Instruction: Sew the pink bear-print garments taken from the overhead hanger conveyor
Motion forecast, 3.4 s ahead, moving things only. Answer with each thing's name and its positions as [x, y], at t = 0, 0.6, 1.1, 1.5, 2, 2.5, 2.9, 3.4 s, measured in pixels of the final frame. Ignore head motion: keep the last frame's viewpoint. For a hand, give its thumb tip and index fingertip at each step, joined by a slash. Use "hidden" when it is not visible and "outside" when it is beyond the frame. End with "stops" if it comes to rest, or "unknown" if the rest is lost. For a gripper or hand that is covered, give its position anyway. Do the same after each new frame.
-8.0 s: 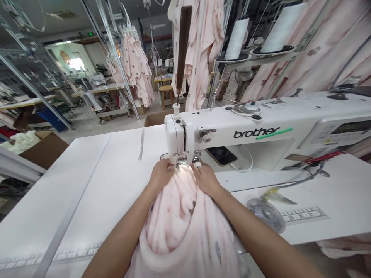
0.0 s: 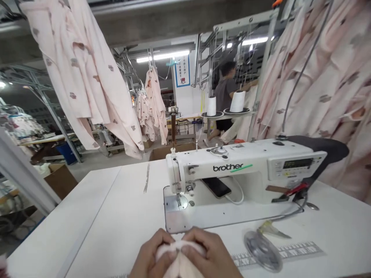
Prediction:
pink bear-print garment: [181, 264] [181, 266] [186, 259] [187, 260] [186, 248] [186, 260] [184, 256] [186, 246]
left hand: [174, 246]/[172, 250] [175, 208]/[175, 212] [175, 202]/[178, 204] [174, 200]/[176, 202] [174, 199]/[176, 200] [173, 198]/[176, 197] stops
right hand: [184, 247]/[182, 250] [186, 207]/[184, 209] [190, 203]/[189, 204] [191, 202]/[189, 203] [192, 202]/[190, 204] [191, 200]/[190, 203] [189, 199]/[189, 202] [191, 193]/[189, 193]

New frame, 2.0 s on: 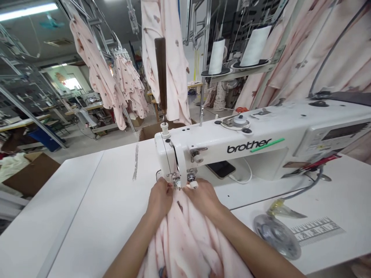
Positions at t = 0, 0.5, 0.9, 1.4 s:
pink bear-print garment: [185, 241] [186, 252] [184, 249] [185, 238]
right hand: [189, 186]/[187, 189] [188, 184]/[187, 187] [186, 183]/[186, 186] [188, 177]/[185, 176]

